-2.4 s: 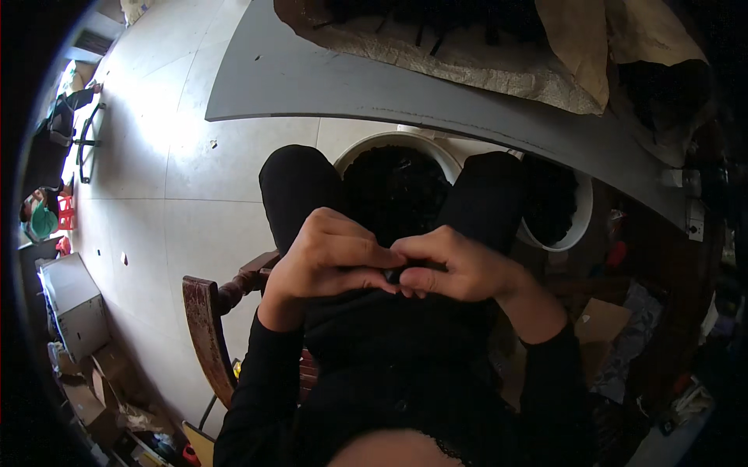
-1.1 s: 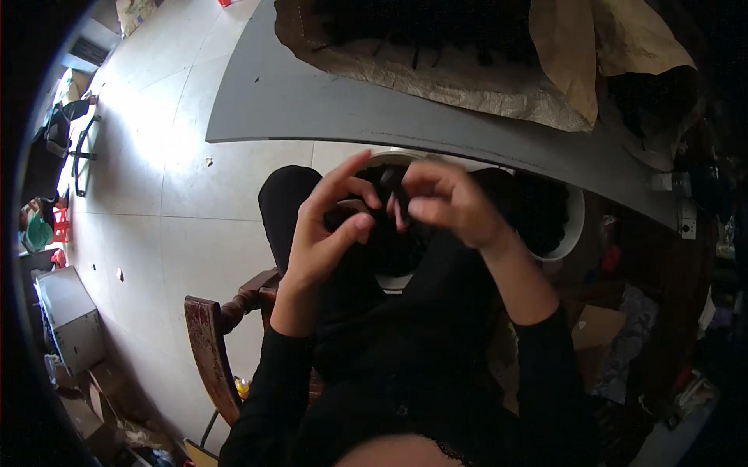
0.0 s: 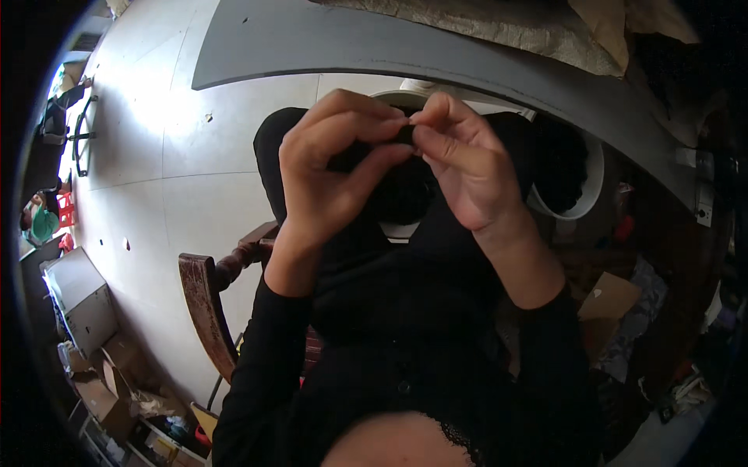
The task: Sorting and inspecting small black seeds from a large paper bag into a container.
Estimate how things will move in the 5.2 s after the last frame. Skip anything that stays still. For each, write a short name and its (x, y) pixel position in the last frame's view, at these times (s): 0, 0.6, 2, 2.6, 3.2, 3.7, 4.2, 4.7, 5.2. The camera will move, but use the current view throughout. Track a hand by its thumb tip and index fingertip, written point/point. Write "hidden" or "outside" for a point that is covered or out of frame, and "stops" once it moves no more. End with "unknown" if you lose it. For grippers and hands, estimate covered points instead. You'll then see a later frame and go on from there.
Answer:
small black plastic piece: (404, 135) (416, 148) hidden hidden hidden hidden hidden hidden hidden
small black plastic piece: hidden hidden (428, 21) (407, 160) (404, 187) (412, 201) (410, 238) (402, 251) (330, 194)
left hand: (401, 151)/(396, 130) (410, 177)/(396, 136) (346, 132)/(353, 135) (390, 170)/(390, 148) (411, 207)/(408, 178) (422, 210)/(411, 189) (398, 246)/(398, 221) (397, 270)/(402, 244) (307, 184)/(334, 166)
right hand: (422, 130)/(422, 126) (515, 114)/(423, 138) (432, 32)/(432, 12) (443, 160)/(424, 139) (425, 169)/(416, 164) (437, 161)/(424, 187) (422, 230)/(388, 248) (405, 259)/(391, 264) (345, 5)/outside

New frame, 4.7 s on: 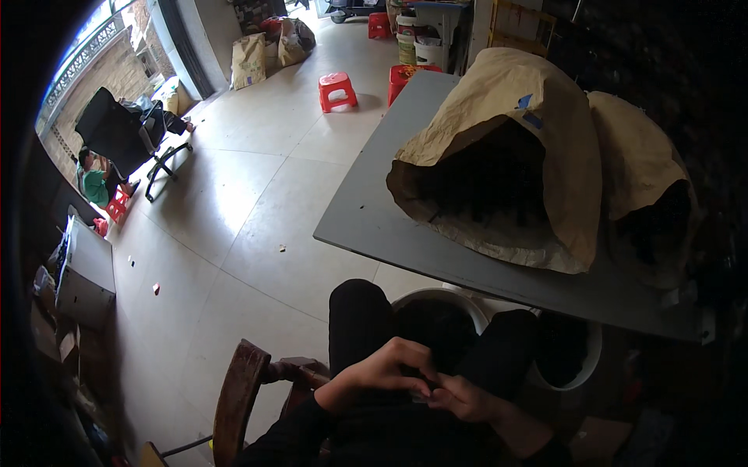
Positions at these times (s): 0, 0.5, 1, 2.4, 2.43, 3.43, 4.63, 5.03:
small black plastic piece: (431, 384) (394, 341) hidden hidden hidden hidden hidden hidden
small black plastic piece: hidden hidden hidden (440, 345) (440, 346) (428, 398) hidden hidden
small black plastic piece: hidden hidden hidden hidden hidden hidden (517, 218) (493, 259)
left hand: (427, 393)/(433, 379) (384, 330)/(400, 325) (415, 332)/(417, 331) (436, 352)/(442, 335) (435, 353)/(441, 335) (423, 403)/(429, 389) (431, 364)/(445, 333) (435, 351)/(445, 321)
right hand: (432, 389)/(420, 395) (426, 220)/(424, 203) (464, 221)/(461, 207) (450, 338)/(449, 338) (451, 337)/(450, 337) (436, 398)/(416, 401) (504, 214)/(517, 202) (537, 203)/(537, 203)

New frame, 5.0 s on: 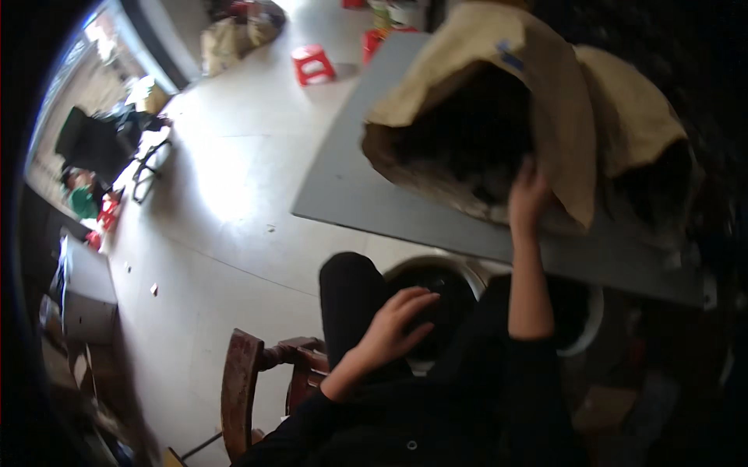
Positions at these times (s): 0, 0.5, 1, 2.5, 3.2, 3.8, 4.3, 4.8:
small black plastic piece: (483, 223) (433, 304) (434, 329) (424, 364) (413, 380) (399, 332) hidden hidden
small black plastic piece: hidden (482, 196) (482, 196) (482, 196) (482, 196) (486, 195) (415, 325) hidden
left hand: (428, 326)/(436, 293) (418, 311)/(417, 302) (422, 334)/(428, 318) (423, 376)/(418, 357) (410, 393)/(415, 376) (387, 321)/(397, 322) (412, 318)/(412, 311) (420, 355)/(416, 345)
right hand: (527, 160)/(528, 160) (455, 292)/(445, 290) (458, 338)/(447, 315) (438, 350)/(425, 352) (421, 390)/(417, 389) (477, 209)/(476, 193) (449, 330)/(418, 328) (426, 340)/(412, 339)

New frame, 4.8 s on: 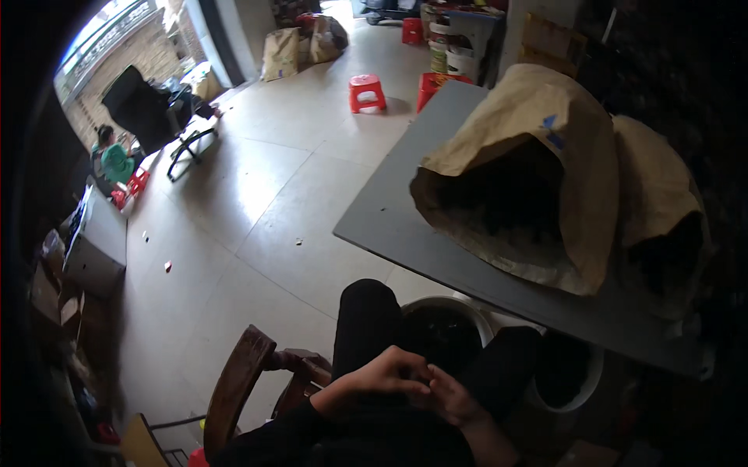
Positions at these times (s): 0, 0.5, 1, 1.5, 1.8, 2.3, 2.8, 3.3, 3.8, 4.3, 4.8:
small black plastic piece: hidden hidden hidden (435, 358) (438, 367) (441, 361) (398, 347) (404, 357) hidden hidden hidden
left hand: (427, 384)/(425, 375) (418, 421)/(419, 412) (407, 418)/(412, 406) (426, 362)/(425, 352) (431, 376)/(433, 363) (435, 370)/(434, 361) (379, 328)/(394, 322) (405, 329)/(403, 332) (424, 363)/(425, 341) (421, 358)/(422, 350) (428, 370)/(425, 359)
right hand: (434, 373)/(420, 371) (422, 411)/(411, 415) (413, 416)/(403, 407) (454, 375)/(473, 345) (443, 375)/(443, 359) (447, 362)/(452, 363) (483, 209)/(485, 205) (476, 234)/(485, 221) (446, 332)/(444, 331) (451, 355)/(450, 353) (449, 356)/(435, 362)

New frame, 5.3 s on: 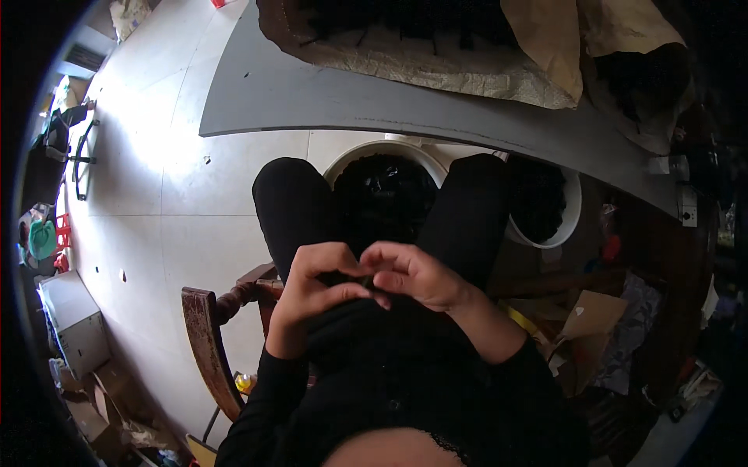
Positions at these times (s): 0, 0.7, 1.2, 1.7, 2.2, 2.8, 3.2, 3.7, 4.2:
small black plastic piece: (367, 281) (367, 257) (372, 274) (373, 286) (371, 260) (315, 251) hidden hidden hidden
small black plastic piece: hidden hidden hidden hidden hidden (327, 28) (356, 164) (365, 229) (374, 230)
left hand: (369, 292)/(357, 272) (364, 261)/(355, 242) (368, 277)/(365, 262) (372, 300)/(373, 272) (373, 271)/(369, 253) (298, 235)/(314, 226) (330, 209)/(327, 181) (362, 239)/(357, 220) (375, 242)/(361, 231)
right hand: (381, 263)/(366, 264) (366, 268)/(372, 240) (373, 283)/(376, 254) (381, 312)/(375, 285) (382, 253)/(385, 255) (330, 58)/(322, 41) (355, 160)/(360, 164) (372, 240)/(374, 219) (382, 222)/(380, 221)

